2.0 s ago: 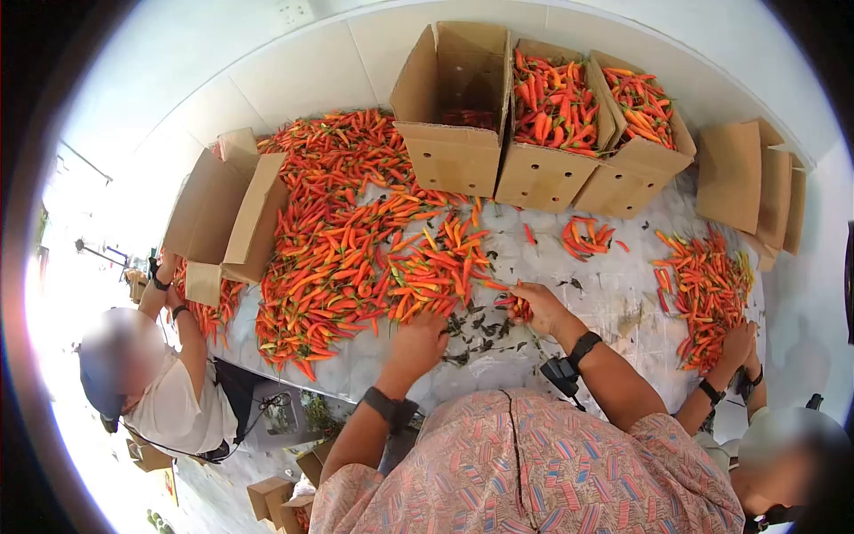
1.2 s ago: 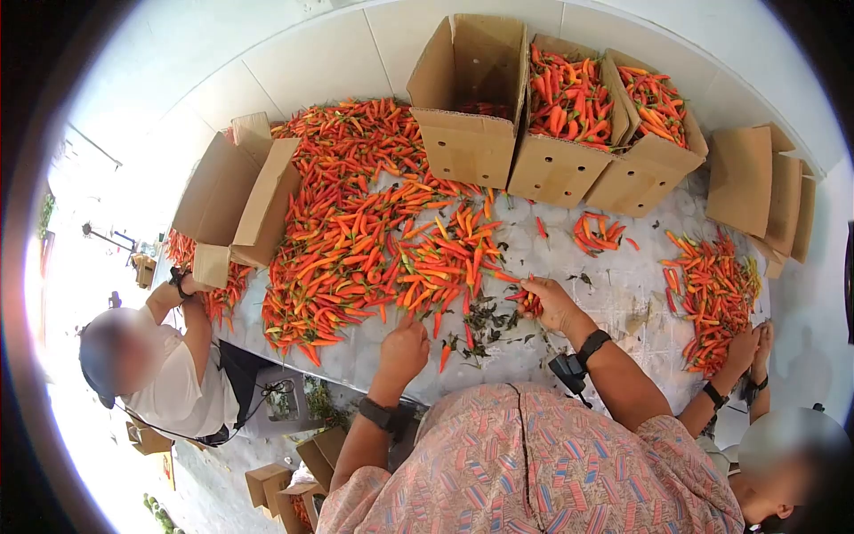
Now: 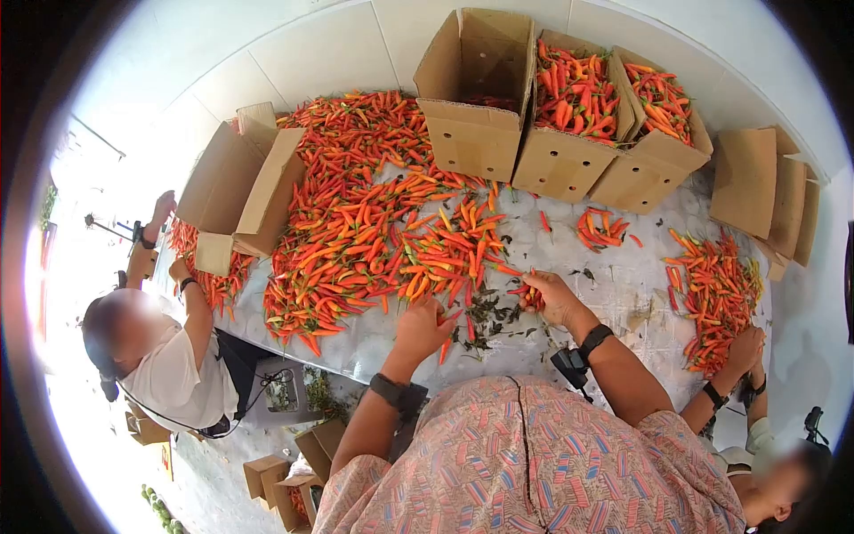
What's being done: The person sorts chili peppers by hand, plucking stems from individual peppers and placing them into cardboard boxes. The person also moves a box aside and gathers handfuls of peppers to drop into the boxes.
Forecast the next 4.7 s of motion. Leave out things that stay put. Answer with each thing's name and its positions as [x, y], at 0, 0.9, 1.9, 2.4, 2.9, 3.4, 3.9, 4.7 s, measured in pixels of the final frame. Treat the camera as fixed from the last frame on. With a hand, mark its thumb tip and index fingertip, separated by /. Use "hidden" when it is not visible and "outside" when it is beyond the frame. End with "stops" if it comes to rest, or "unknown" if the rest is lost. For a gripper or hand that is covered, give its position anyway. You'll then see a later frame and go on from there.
handful of red chili peppers: [530, 296] [529, 296] [531, 291] [514, 306] [517, 253] [483, 85] hidden hidden
left hand: [445, 321]/[439, 315] [435, 327]/[430, 323] [467, 327]/[464, 321] [507, 298]/[497, 288] [468, 296]/[461, 278] [482, 330]/[478, 306] [490, 320]/[490, 294] [442, 285]/[439, 277]
right hand: [525, 274]/[525, 285] [525, 275]/[524, 284] [547, 257]/[521, 272] [509, 276]/[495, 280] [507, 241]/[504, 244] [491, 43]/[505, 36] [494, 303]/[490, 287] [512, 319]/[509, 311]

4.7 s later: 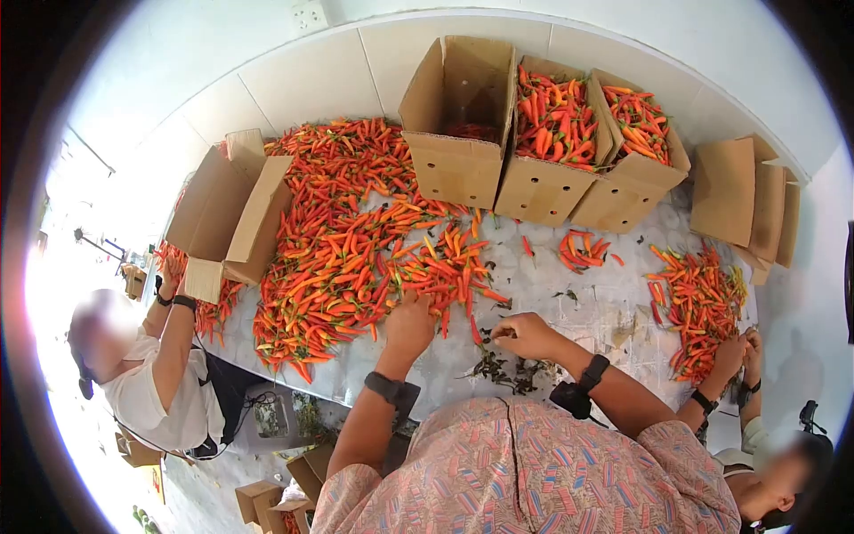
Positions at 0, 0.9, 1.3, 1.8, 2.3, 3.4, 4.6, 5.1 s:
handful of red chili peppers: hidden hidden hidden [461, 305] [452, 312] [465, 311] [489, 310] [506, 291]
left hand: [429, 312]/[426, 304] [426, 306]/[418, 295] [450, 304]/[447, 271] [452, 353]/[463, 338] [438, 351]/[422, 310] [459, 335]/[449, 286] [479, 327]/[476, 284] [451, 319]/[450, 295]
right hand: [498, 343]/[495, 336] [664, 275]/[657, 274] [511, 299]/[512, 287] [505, 316]/[509, 304] [500, 315]/[498, 310] [475, 309]/[480, 294] [488, 291]/[484, 287] [506, 278]/[492, 270]

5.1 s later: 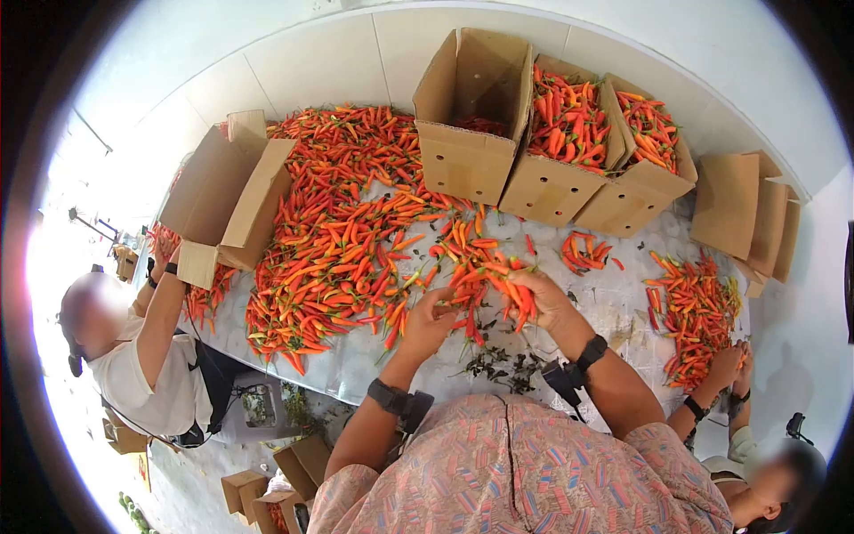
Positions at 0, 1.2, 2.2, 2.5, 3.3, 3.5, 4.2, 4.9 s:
orange chili pepper: hidden [469, 326] [489, 307] [495, 307] [495, 320] [505, 316] [504, 320] [505, 332]
left hand: [453, 315]/[453, 290] [460, 335]/[454, 330] [481, 320]/[478, 315] [492, 320]/[485, 313] [493, 328]/[496, 318] [498, 330]/[497, 324] [495, 327]/[497, 321] [498, 331]/[502, 327]
right hand: [513, 276]/[498, 268] [483, 331]/[487, 333] [504, 309]/[498, 302] [498, 313]/[494, 308] [504, 330]/[497, 323] [507, 334]/[505, 327] [510, 332]/[504, 322] [513, 342]/[503, 334]

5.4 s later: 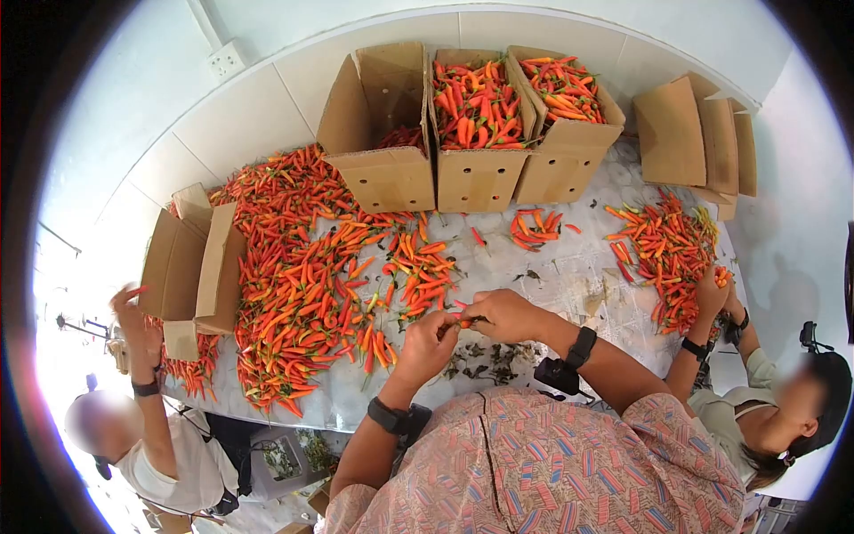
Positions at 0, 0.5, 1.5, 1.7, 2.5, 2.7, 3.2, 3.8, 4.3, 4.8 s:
orange chili pepper: [463, 322] [463, 322] [755, 131] hidden hidden hidden hidden hidden hidden hidden
handful of red chili peppers: hidden hidden hidden hidden [485, 305] [484, 305] [480, 306] [481, 307] [482, 306] [444, 298]
left hand: [457, 326]/[455, 324] [440, 316]/[443, 317] [451, 324]/[455, 317] [442, 311]/[449, 315] [433, 294]/[415, 262] [440, 310]/[426, 278] [431, 324]/[428, 292] [426, 323]/[418, 296] [410, 310]/[400, 290] [439, 300]/[430, 287]
right hand: [475, 330]/[468, 324] [475, 328]/[464, 322] [763, 146]/[769, 147] [594, 215]/[593, 224] [472, 281]/[469, 287] [472, 281]/[469, 287] [469, 288]/[467, 291] [470, 289]/[467, 290] [469, 290]/[465, 290] [447, 269]/[434, 281]

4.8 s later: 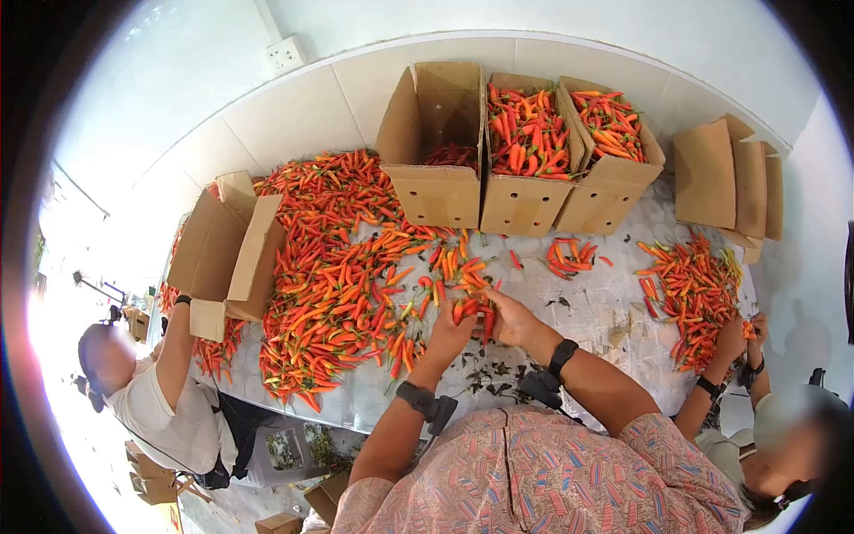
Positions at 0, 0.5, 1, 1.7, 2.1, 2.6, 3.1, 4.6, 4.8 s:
handful of red chili peppers: [478, 315] [468, 307] [425, 245] [456, 151] hidden hidden hidden hidden hidden
left hand: [475, 316]/[467, 303] [476, 320]/[459, 291] [435, 257]/[423, 240] [468, 227]/[467, 219] [483, 304]/[483, 299] [505, 299]/[500, 293] [477, 284]/[472, 264] [467, 287]/[464, 274] [467, 294]/[465, 282]
right hand: [486, 287]/[471, 297] [485, 288]/[468, 301] [514, 291]/[496, 303] [509, 301]/[498, 303] [503, 307]/[496, 303] [501, 309]/[496, 313] [510, 298]/[500, 311] stops

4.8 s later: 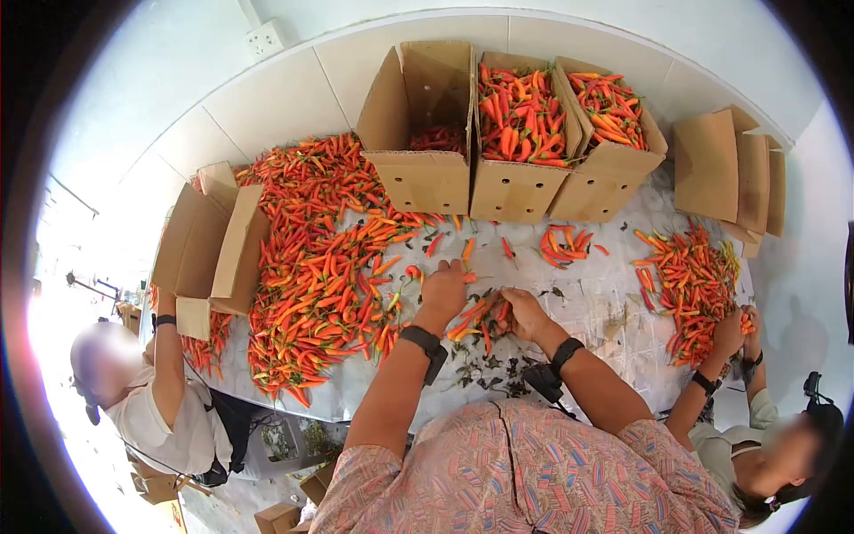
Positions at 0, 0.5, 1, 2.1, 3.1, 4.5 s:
left hand: [457, 284]/[454, 272] [445, 290]/[440, 282] [449, 301]/[458, 279] [489, 308]/[477, 301] [462, 328]/[450, 324] [488, 350]/[490, 342]

